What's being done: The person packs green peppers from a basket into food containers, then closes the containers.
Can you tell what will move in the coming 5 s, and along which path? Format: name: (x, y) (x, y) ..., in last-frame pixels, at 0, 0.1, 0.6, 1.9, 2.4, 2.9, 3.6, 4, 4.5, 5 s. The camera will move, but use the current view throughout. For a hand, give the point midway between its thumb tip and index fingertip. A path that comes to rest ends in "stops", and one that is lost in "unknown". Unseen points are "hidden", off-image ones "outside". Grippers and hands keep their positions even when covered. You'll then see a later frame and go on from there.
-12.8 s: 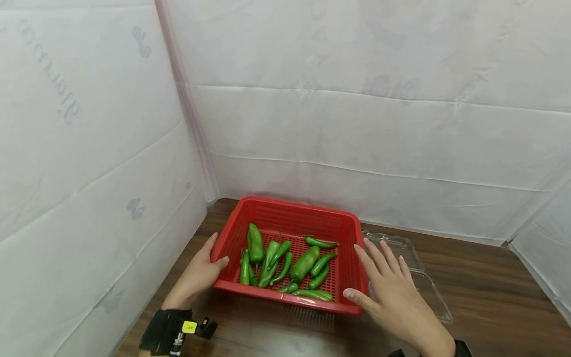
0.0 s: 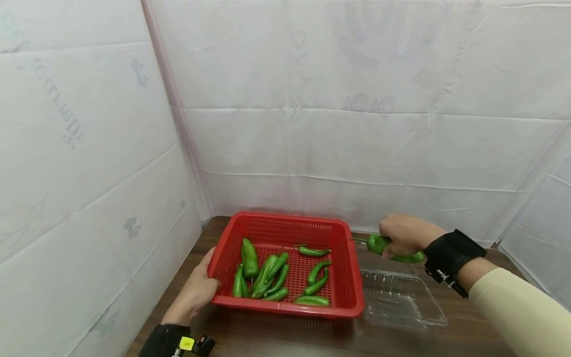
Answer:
large green pepper: (393, 250) (397, 251) (404, 261) (404, 280) (403, 282) (402, 281) (398, 286) (398, 287) (398, 290) (396, 294)
right hand: (381, 254) (384, 256) (391, 265) (392, 288) (392, 289) (391, 288) (386, 291) (385, 292) (382, 292) (377, 293)

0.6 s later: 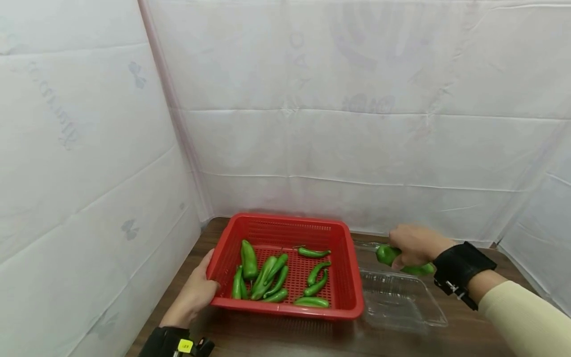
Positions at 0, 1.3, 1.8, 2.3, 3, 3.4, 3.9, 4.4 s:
large green pepper: (403, 261) (403, 281) (403, 283) (402, 281) (398, 286) (398, 288) (398, 291) (396, 295)
right hand: (391, 265) (392, 288) (392, 290) (391, 288) (386, 291) (385, 292) (382, 292) (377, 294)

